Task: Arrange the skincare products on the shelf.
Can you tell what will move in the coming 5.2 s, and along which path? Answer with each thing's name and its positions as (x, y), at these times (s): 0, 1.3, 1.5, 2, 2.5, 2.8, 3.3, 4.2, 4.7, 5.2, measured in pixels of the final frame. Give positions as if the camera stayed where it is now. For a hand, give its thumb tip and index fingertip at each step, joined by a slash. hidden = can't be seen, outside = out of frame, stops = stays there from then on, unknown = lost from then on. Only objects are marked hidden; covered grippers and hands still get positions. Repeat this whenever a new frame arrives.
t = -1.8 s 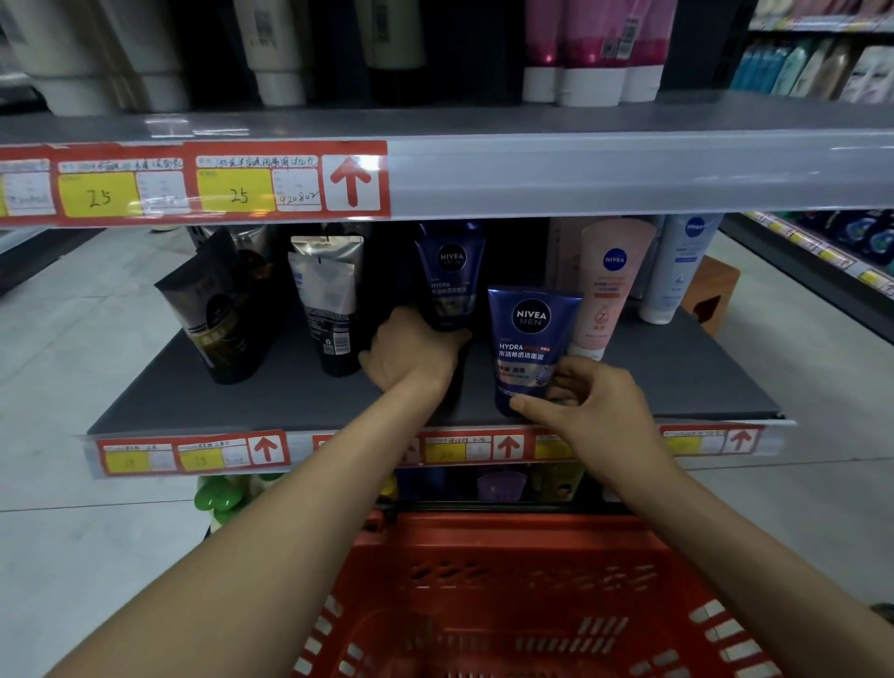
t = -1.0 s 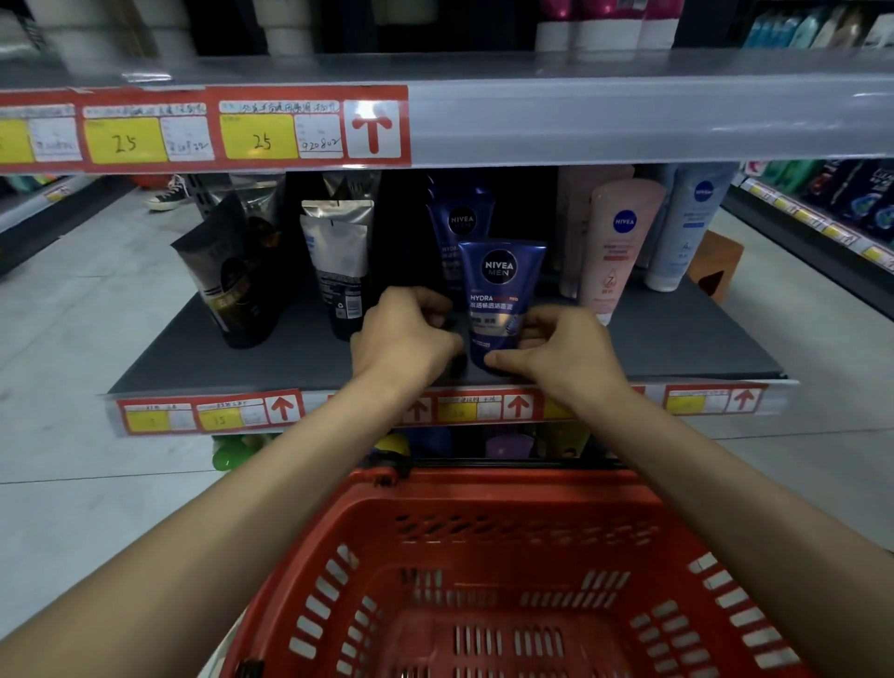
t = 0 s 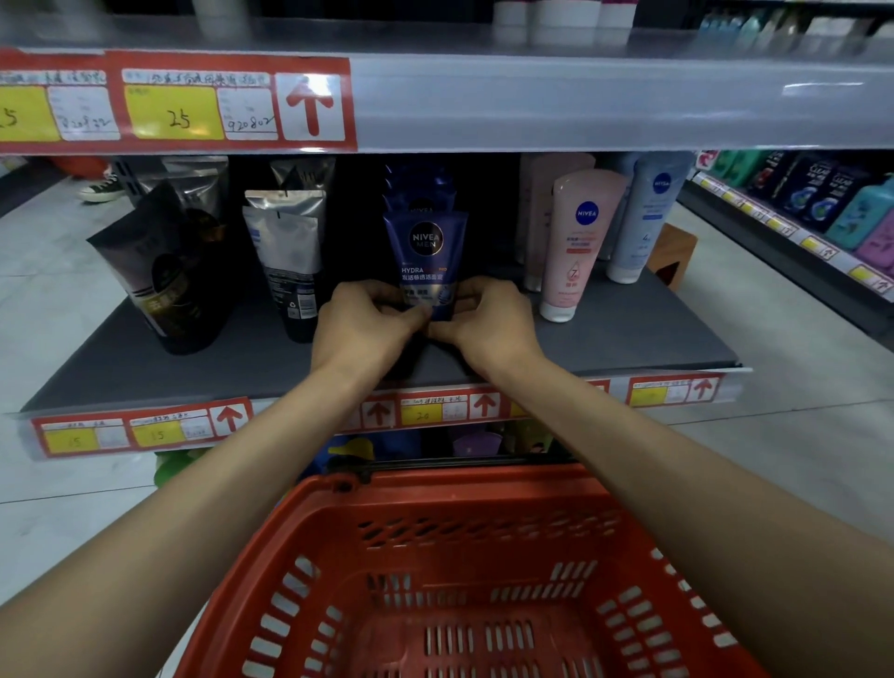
blue Nivea Men tube: (426, 263) (379, 249) stops
silver-black Softto tube with green label: (289, 270) (289, 270) (289, 270) (287, 264) (232, 269) (212, 273) (218, 276) (221, 282) (237, 279) (222, 281)
silver-black Softto tube with blue label: (286, 199) (286, 199) (286, 199) (286, 199) (286, 199) (292, 238) (296, 239) (403, 298) stops
silver-black Softto tube: hidden hidden hidden hidden hidden hidden hidden (268, 222) (268, 222) (288, 223)
left hand: (427, 303)/(408, 300) (378, 299)/(368, 303) (296, 302)/(277, 296) (291, 303)/(273, 288) (257, 309)/(245, 300) (232, 326)/(215, 303) (250, 343)/(233, 315) (262, 318)/(222, 327) (272, 311)/(225, 334) (249, 315)/(222, 347)
right hand: (422, 330)/(442, 302) (421, 318)/(446, 301) (350, 335)/(359, 311) (315, 319)/(311, 304) (276, 315)/(282, 313) (317, 289)/(332, 276) (297, 288)/(316, 271) (395, 354)/(446, 313) (320, 345)/(306, 309) (317, 292)/(317, 282)

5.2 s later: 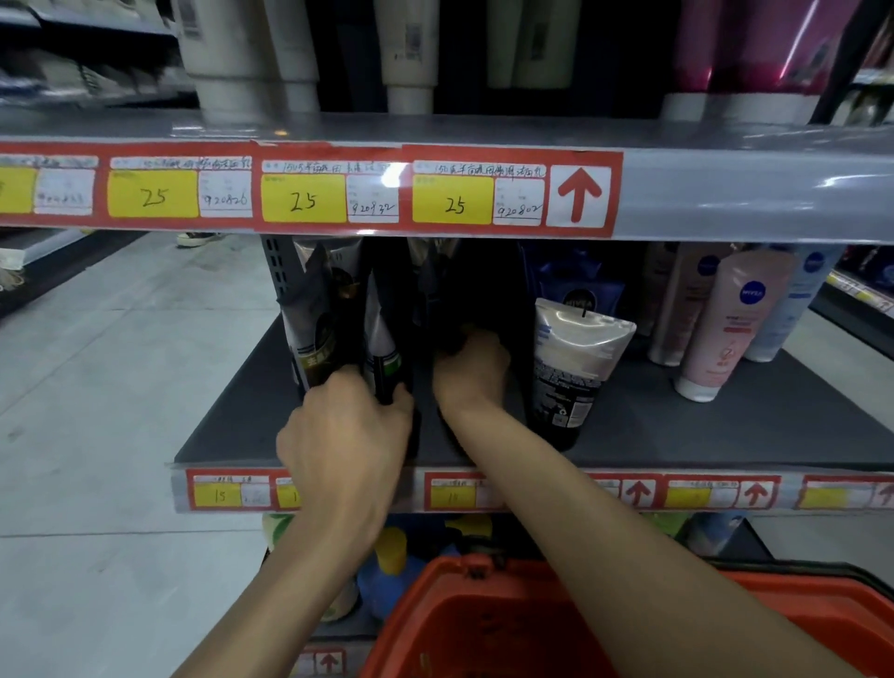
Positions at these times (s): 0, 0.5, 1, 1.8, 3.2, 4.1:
silver-black Softto tube with green label: (381, 343) (381, 346) (381, 344) (382, 348) (408, 324) (405, 331)
silver-black Softto tube: (434, 287) (429, 283) (438, 283) (439, 277) (441, 250) (441, 250)
left hand: (399, 377)/(371, 408) (404, 382)/(379, 390) (404, 379)/(376, 373) (407, 376)/(366, 350) (380, 407)/(399, 374) (397, 372)/(390, 359)
right hand: (450, 354)/(445, 344) (436, 331)/(443, 327) (440, 331)/(455, 316) (448, 335)/(453, 318) (407, 375)/(424, 344) (418, 391)/(429, 368)

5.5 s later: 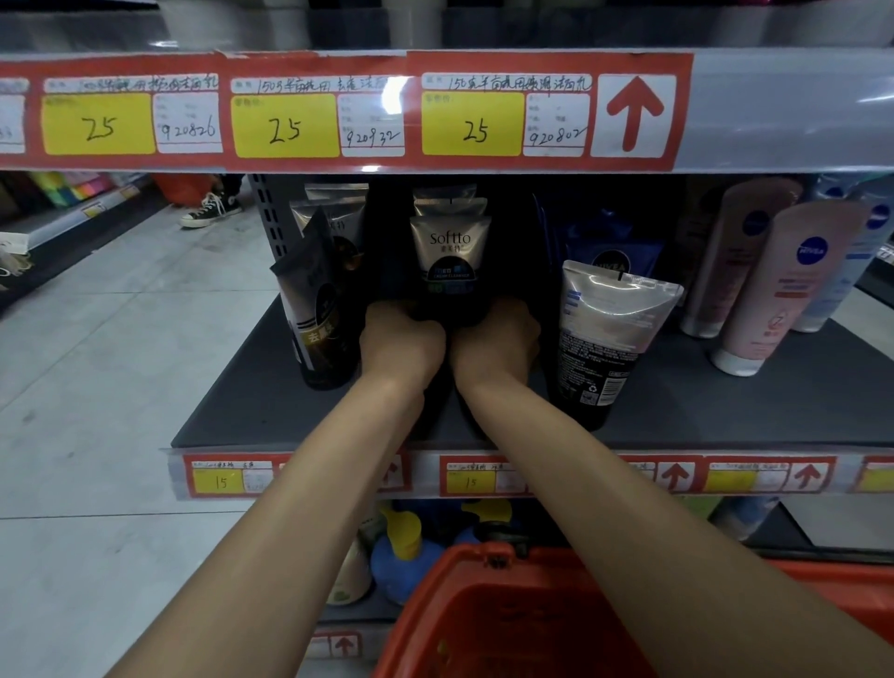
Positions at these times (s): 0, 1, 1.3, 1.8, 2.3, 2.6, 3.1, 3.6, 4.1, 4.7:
silver-black Softto tube with green label: (450, 266) (448, 241) stops
silver-black Softto tube with blue label: (606, 343) (606, 343) (603, 344) (554, 341) (493, 340) (492, 340) (464, 317) (460, 295) stops
silver-black Softto tube with gold label: (311, 317) (311, 317) (311, 317) (311, 317) (311, 317) (311, 317) (311, 317) (311, 317) (311, 317) (308, 295)
left hand: (422, 337)/(434, 326) (457, 366)/(476, 338) (562, 398)/(552, 359) (545, 400)/(524, 366) (503, 376)/(479, 348) (484, 387)/(464, 359) (453, 373)/(434, 356) (437, 346)/(423, 330) (338, 397)/(354, 395) (194, 321)/(224, 309)
right hand: (472, 329)/(481, 318) (473, 410)/(454, 354) (599, 411)/(642, 397) (564, 410)/(579, 390) (519, 407)/(532, 395) (485, 408)/(503, 364) (454, 382)/(483, 369) (445, 359)/(475, 351) (431, 411)/(449, 358) (276, 343)/(348, 315)

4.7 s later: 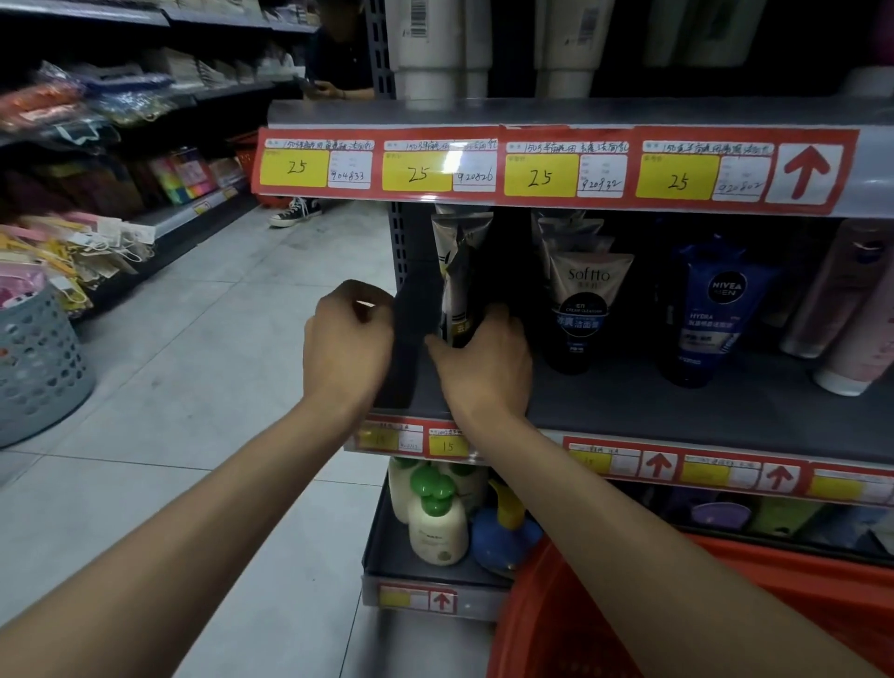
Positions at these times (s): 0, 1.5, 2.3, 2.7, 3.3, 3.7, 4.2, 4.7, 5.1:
silver-black Softto tube with gold label: (454, 294) (516, 323) (514, 323) (515, 324) (516, 323) (514, 325) (480, 322) (457, 318) (464, 320)
silver-black Softto tube with red label: hidden (457, 278) (452, 277) (455, 277) (468, 270) (466, 241) stops
left hand: (375, 308)/(395, 300) (457, 325)/(451, 297) (451, 327)/(446, 302) (457, 334)/(433, 328) (464, 324)/(450, 315) (437, 329)/(436, 315) (470, 357)/(469, 325) (443, 350)/(450, 322) (453, 357)/(450, 345)
right hand: (428, 331)/(481, 312) (496, 370)/(522, 353) (495, 370)/(520, 353) (496, 370)/(519, 355) (496, 374)/(518, 356) (499, 374)/(513, 360) (459, 365)/(477, 339) (442, 378)/(468, 350) (446, 377)/(479, 350)

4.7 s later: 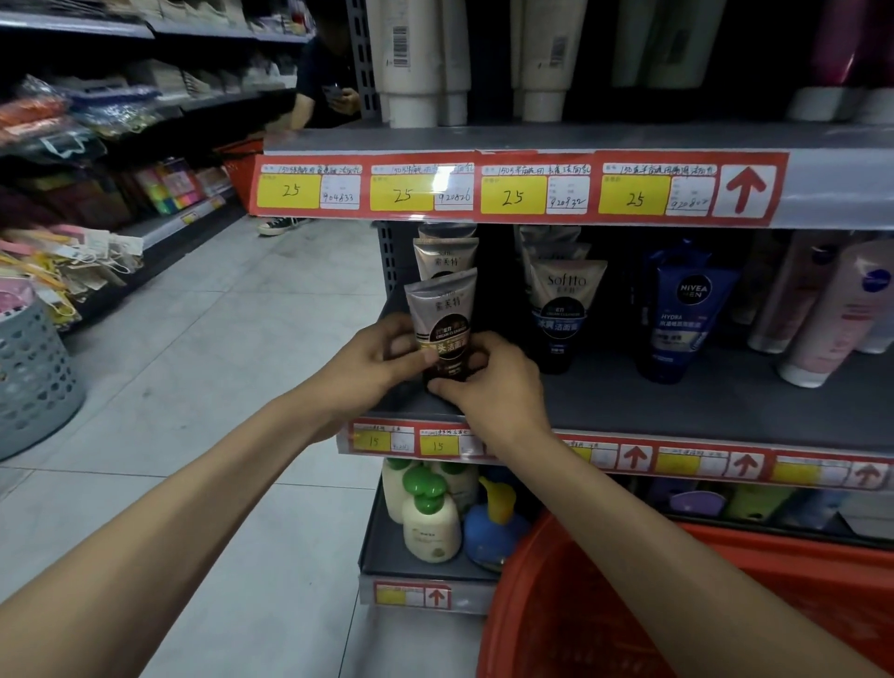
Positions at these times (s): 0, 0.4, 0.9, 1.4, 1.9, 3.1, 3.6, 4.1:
silver-black Softto tube with gold label: (444, 324) (451, 325) (445, 313) (445, 303) (451, 300) (821, 207) hidden hidden
left hand: (433, 354)/(439, 328) (442, 361)/(439, 349) (435, 353)/(437, 339) (436, 340)/(435, 324) (436, 351)/(426, 322) outside outside (813, 53)/outside
right hand: (432, 381)/(456, 353) (436, 380)/(466, 353) (437, 368)/(459, 341) (436, 355)/(456, 335) (451, 359)/(477, 342) outside outside outside

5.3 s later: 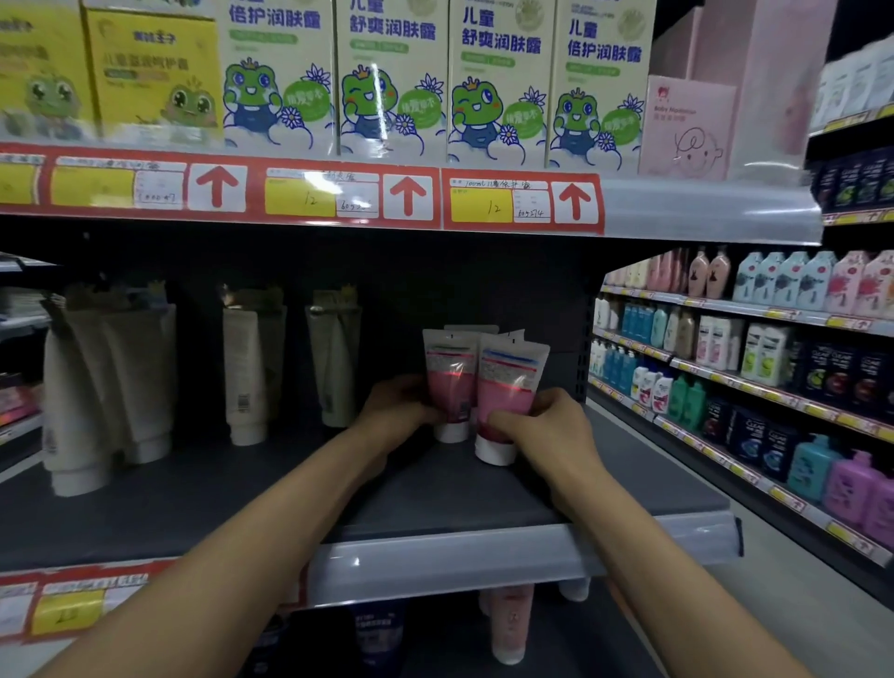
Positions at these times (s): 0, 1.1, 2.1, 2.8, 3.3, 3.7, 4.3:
pink tube with white cap: (506, 400) (555, 387) (535, 396) (533, 400) (482, 405) (471, 407) (410, 400)
pink tube with white cap: (511, 337) (511, 337) (511, 337) (511, 337) (511, 337) (511, 337) (517, 387)
left hand: (449, 421)/(448, 382) (444, 415)/(433, 386) (435, 408)/(425, 380) (465, 418)/(446, 393) (417, 439)/(423, 416) (483, 450)/(472, 411) (442, 423)/(415, 395)
right hand: (485, 422)/(516, 409) (522, 390)/(533, 392) (506, 403)/(516, 394) (507, 408)/(513, 396) (468, 436)/(483, 416) (527, 431)/(540, 411) (497, 420)/(515, 420)

